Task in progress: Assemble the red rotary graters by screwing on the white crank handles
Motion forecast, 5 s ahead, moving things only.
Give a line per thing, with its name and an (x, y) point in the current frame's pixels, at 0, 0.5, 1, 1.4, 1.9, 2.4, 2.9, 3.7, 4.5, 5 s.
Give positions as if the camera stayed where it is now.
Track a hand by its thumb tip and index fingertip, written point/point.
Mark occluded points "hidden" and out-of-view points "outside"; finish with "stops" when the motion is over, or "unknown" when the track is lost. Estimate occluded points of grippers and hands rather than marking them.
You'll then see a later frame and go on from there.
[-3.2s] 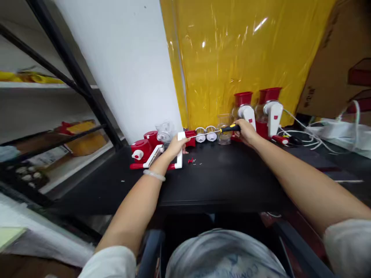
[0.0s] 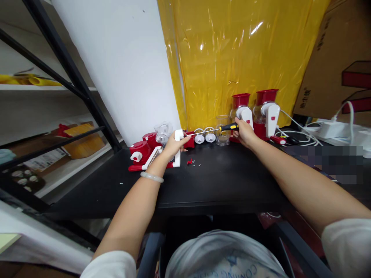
left hand: (193, 136)/(186, 135) (184, 127)/(184, 136) (183, 127)/(184, 135) (183, 127)/(185, 135) (182, 127)/(185, 135) (183, 127)/(184, 136) (184, 127)/(184, 137) (182, 127)/(184, 134) (184, 127)/(185, 135) (186, 129)/(185, 137)
right hand: (233, 115)/(236, 124) (236, 117)/(236, 123) (231, 121)/(234, 123) (233, 124)/(235, 123) (231, 120)/(234, 124) (237, 113)/(235, 122) (232, 122)/(235, 121) (231, 117)/(235, 122) (233, 123)/(234, 119) (238, 118)/(239, 119)

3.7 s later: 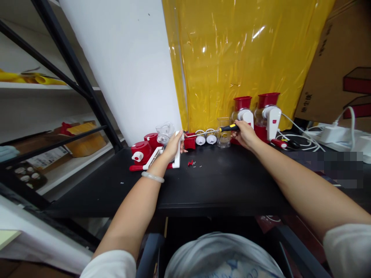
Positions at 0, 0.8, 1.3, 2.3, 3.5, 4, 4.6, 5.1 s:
right hand: (233, 119)/(236, 124) (234, 124)/(236, 121) (239, 120)/(240, 121) (238, 121)/(237, 122) (236, 122)/(236, 124) (235, 117)/(234, 125) (231, 129)/(230, 127) (229, 126)/(232, 128)

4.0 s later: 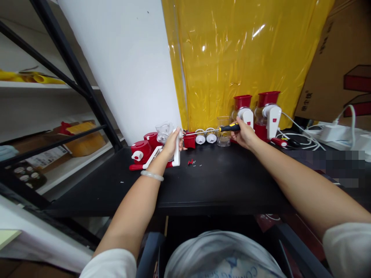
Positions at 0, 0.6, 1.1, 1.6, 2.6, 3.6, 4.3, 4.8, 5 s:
white crank handle with red grip: (177, 150) (175, 149) (176, 150) (177, 151) (176, 149) (175, 142) (163, 135) stops
left hand: (180, 125)/(185, 134) (178, 125)/(183, 132) (181, 125)/(184, 133) (184, 127)/(184, 135) (174, 123)/(188, 135) (173, 125)/(180, 127) (149, 126)/(166, 132) (152, 128)/(166, 132) (152, 130)/(166, 131)
right hand: (235, 116)/(233, 124) (231, 128)/(230, 127) (229, 126)/(232, 127) (232, 126)/(235, 125) (235, 114)/(239, 117) unknown

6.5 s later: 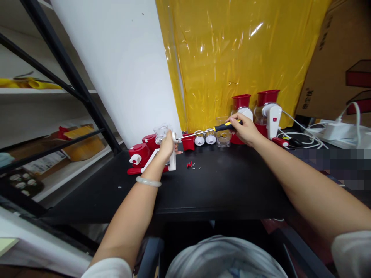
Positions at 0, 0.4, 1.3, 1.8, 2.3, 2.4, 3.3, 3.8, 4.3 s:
left hand: (171, 129)/(177, 139) (174, 131)/(180, 144) (179, 134)/(182, 143) (177, 134)/(182, 143) (179, 135)/(184, 141) (179, 134)/(184, 141) (180, 136)/(185, 142) (179, 135)/(184, 141) (177, 133)/(182, 140)
right hand: (227, 118)/(228, 123) (231, 114)/(226, 126) (226, 121)/(229, 126) (226, 124)/(229, 126) (228, 123)/(229, 131) (227, 124)/(229, 132) (230, 126)/(230, 131) (229, 124)/(230, 130) (226, 124)/(229, 128)

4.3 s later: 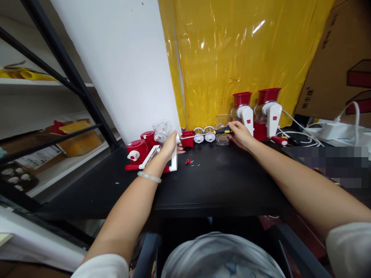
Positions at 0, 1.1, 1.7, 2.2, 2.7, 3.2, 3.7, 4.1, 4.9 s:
right hand: (226, 121)/(229, 126) (225, 125)/(229, 133) (227, 118)/(230, 127) unknown

